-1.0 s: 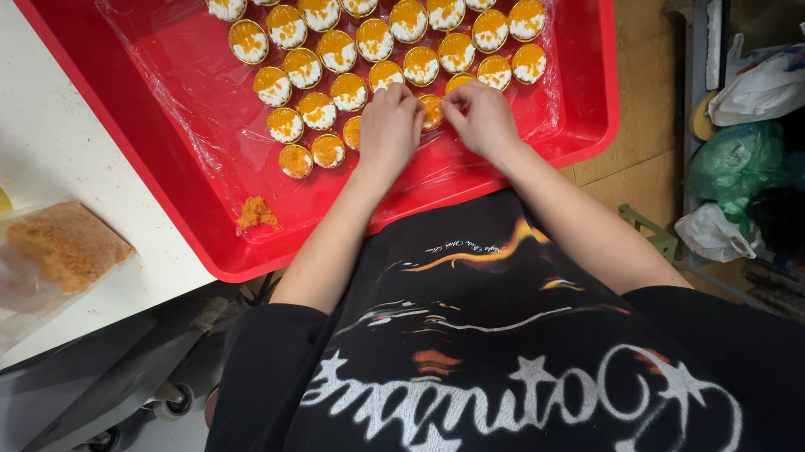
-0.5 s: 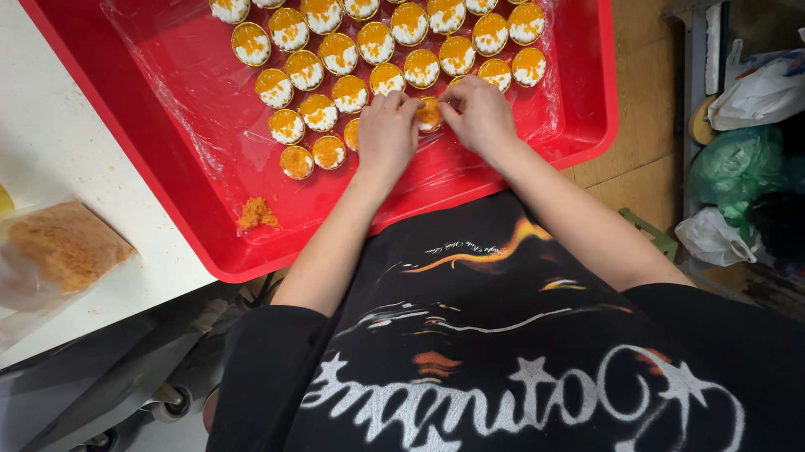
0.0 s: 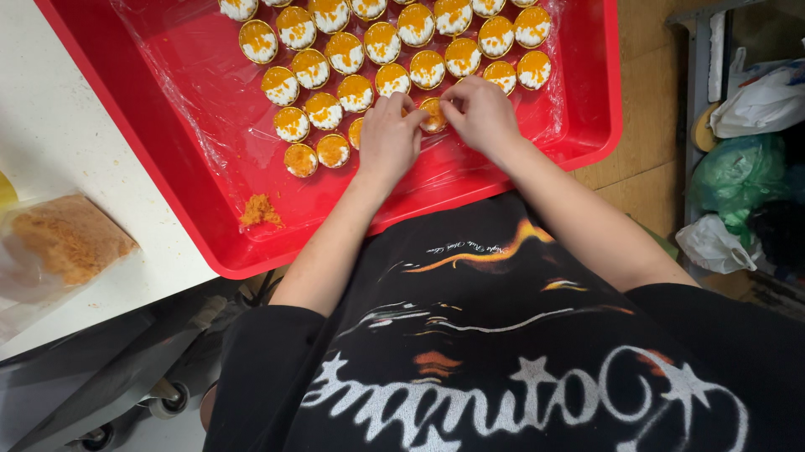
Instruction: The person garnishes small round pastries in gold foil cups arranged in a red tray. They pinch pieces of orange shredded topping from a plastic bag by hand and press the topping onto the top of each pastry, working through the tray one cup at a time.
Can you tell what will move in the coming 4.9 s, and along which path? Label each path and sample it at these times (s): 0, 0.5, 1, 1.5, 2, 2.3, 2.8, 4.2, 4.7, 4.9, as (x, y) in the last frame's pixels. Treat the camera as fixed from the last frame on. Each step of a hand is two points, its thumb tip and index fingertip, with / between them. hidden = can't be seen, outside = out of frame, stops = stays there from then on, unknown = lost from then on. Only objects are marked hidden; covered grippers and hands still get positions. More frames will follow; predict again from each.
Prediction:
pinch of orange shredded topping: hidden hidden hidden hidden hidden (452, 122) (449, 129) (467, 107) (478, 108) (471, 115)
left hand: (418, 130)/(425, 118) (416, 135)/(422, 123) (429, 136)/(424, 132) (431, 133)/(426, 129) (437, 132)/(431, 127) (448, 134)/(445, 129) (444, 141)/(439, 135) (452, 123)/(446, 121) (427, 108)/(421, 112) (438, 117)/(432, 117)
right hand: (444, 105)/(446, 104) (454, 120)/(449, 111) (451, 124)/(455, 118) (448, 117)/(456, 120) (455, 114)/(459, 116) (460, 115)/(459, 116) (460, 135)/(461, 133) (481, 102)/(482, 104) (487, 110)/(490, 110) (480, 114)/(484, 114)

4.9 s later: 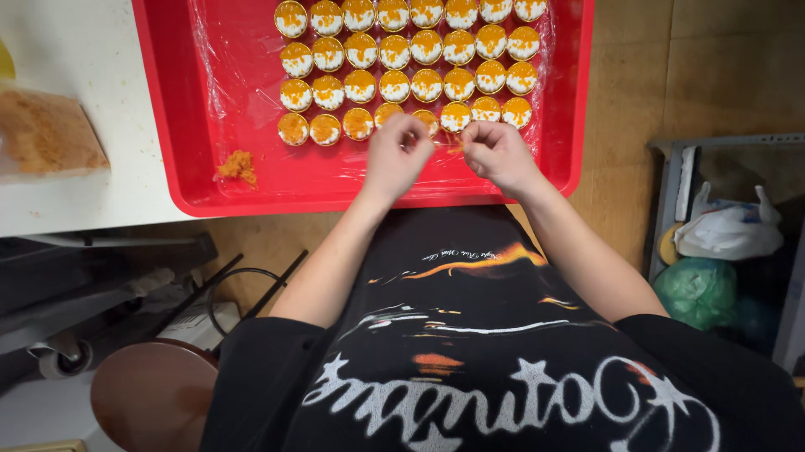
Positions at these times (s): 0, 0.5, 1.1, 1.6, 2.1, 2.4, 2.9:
pinch of orange shredded topping: (458, 147) (465, 155) (433, 159) stops
left hand: (428, 139)/(423, 137) (388, 124)/(381, 124) (428, 165)/(425, 160) (431, 160)/(428, 162) (428, 169)/(427, 170) (432, 166)/(428, 167) (430, 166)/(426, 163)
right hand: (466, 148)/(469, 148) (469, 155)/(472, 157) (439, 162)/(440, 163) (444, 163)/(445, 162) (443, 167)/(444, 171) stops

